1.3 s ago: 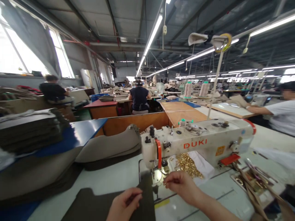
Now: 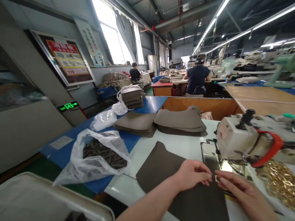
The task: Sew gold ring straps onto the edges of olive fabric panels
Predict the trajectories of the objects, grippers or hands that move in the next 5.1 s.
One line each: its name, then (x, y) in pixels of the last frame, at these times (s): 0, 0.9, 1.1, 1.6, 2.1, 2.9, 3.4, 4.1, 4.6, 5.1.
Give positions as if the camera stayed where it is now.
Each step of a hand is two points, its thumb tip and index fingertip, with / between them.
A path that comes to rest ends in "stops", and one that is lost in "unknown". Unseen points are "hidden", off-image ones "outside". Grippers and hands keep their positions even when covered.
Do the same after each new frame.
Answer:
olive fabric panel: (177, 184) (177, 184) (177, 184) (177, 184) (177, 184) (183, 171) (187, 175) stops
small gold ring: (217, 179) (214, 177) (212, 174) (213, 174) (213, 173) (212, 169) hidden hidden hidden hidden
short olive strap: (212, 177) (211, 177) (221, 182) (221, 178) (216, 175) (217, 172) (219, 173) (220, 170) (222, 171) (226, 173)
left hand: (217, 178)/(212, 176) (215, 179)/(210, 178) (209, 177)/(207, 176) (215, 177)/(209, 174) (212, 175)/(209, 173) (208, 180)/(209, 167) (218, 171)/(220, 177) (219, 171)/(221, 177) (219, 170)/(221, 176) (221, 171)/(222, 176)
right hand: (222, 181)/(217, 175) (214, 176)/(213, 176) (212, 186)/(214, 176) (218, 178)/(220, 182) (217, 177)/(216, 176) (218, 174)/(218, 174) (220, 174)/(219, 177) (226, 179)/(223, 180) (229, 184)/(226, 183) (226, 197)/(227, 194)

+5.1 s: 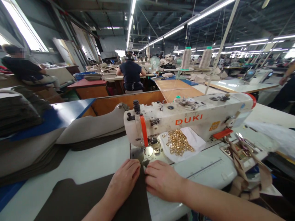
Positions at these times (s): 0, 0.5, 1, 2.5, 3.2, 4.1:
olive fabric panel: (98, 201) (97, 200) (98, 199) (94, 203) (104, 180) (104, 183)
short olive strap: (145, 164) (145, 164) (146, 163) (141, 164) (145, 153) (145, 153)
left hand: (139, 167)/(142, 169) (138, 166)/(142, 171) (139, 167)/(142, 168) (137, 167)/(143, 167) (143, 153)/(145, 155) (143, 153)/(146, 154)
right hand: (145, 187)/(147, 182) (143, 186)/(144, 185) (144, 187)/(145, 185) (144, 178)/(142, 175) (149, 162)/(147, 163) (149, 162)/(147, 163)

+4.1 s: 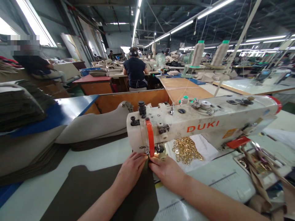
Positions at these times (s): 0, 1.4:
left hand: (147, 159)/(150, 160) (142, 166)/(149, 159)

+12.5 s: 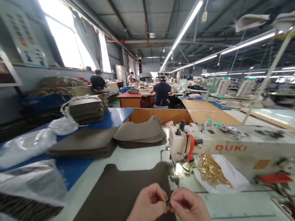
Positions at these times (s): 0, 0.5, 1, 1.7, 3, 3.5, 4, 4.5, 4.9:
olive fabric panel: (121, 193) (121, 193) (121, 193) (133, 189) (134, 195) stops
small gold ring: (166, 202) (167, 195) (170, 193) (168, 177) hidden hidden hidden hidden hidden
short olive strap: (168, 204) (171, 194) (173, 193) (171, 178) (175, 178) (178, 178) (177, 178) stops
right hand: (172, 203)/(172, 209) (173, 198)/(173, 198) (176, 199)/(172, 201) (172, 181)/(173, 183) (178, 184)/(177, 187) (189, 208)/(186, 203) (176, 205)/(174, 201) (176, 205)/(173, 200) (176, 194)/(175, 189)

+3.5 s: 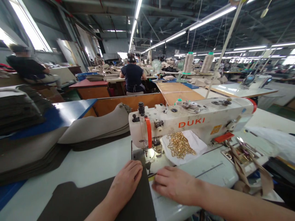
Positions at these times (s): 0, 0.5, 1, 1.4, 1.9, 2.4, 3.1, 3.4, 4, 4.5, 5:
olive fabric panel: (99, 203) (98, 202) (98, 201) (98, 202) (98, 202) (104, 187) (105, 186) (105, 189) (103, 191) (105, 185) (104, 187)
short olive strap: (147, 166) (147, 166) (147, 165) (145, 166) (144, 166) (146, 156) stops
left hand: (140, 168)/(144, 172) (141, 169)/(144, 172) (142, 167)/(145, 170) (141, 168)/(146, 169) (138, 169)/(146, 169) (142, 158)/(148, 158) (142, 155)/(147, 156) (143, 155)/(148, 156) (141, 161)/(147, 157) stops
right hand: (158, 190)/(156, 187) (146, 193)/(145, 189) (146, 193)/(144, 188) (147, 182)/(145, 178) (147, 179)/(146, 176) (150, 167)/(148, 166) (150, 163)/(148, 163) (150, 163)/(148, 163) (149, 170)/(148, 168) (149, 167)/(148, 166) (149, 166)/(148, 166)

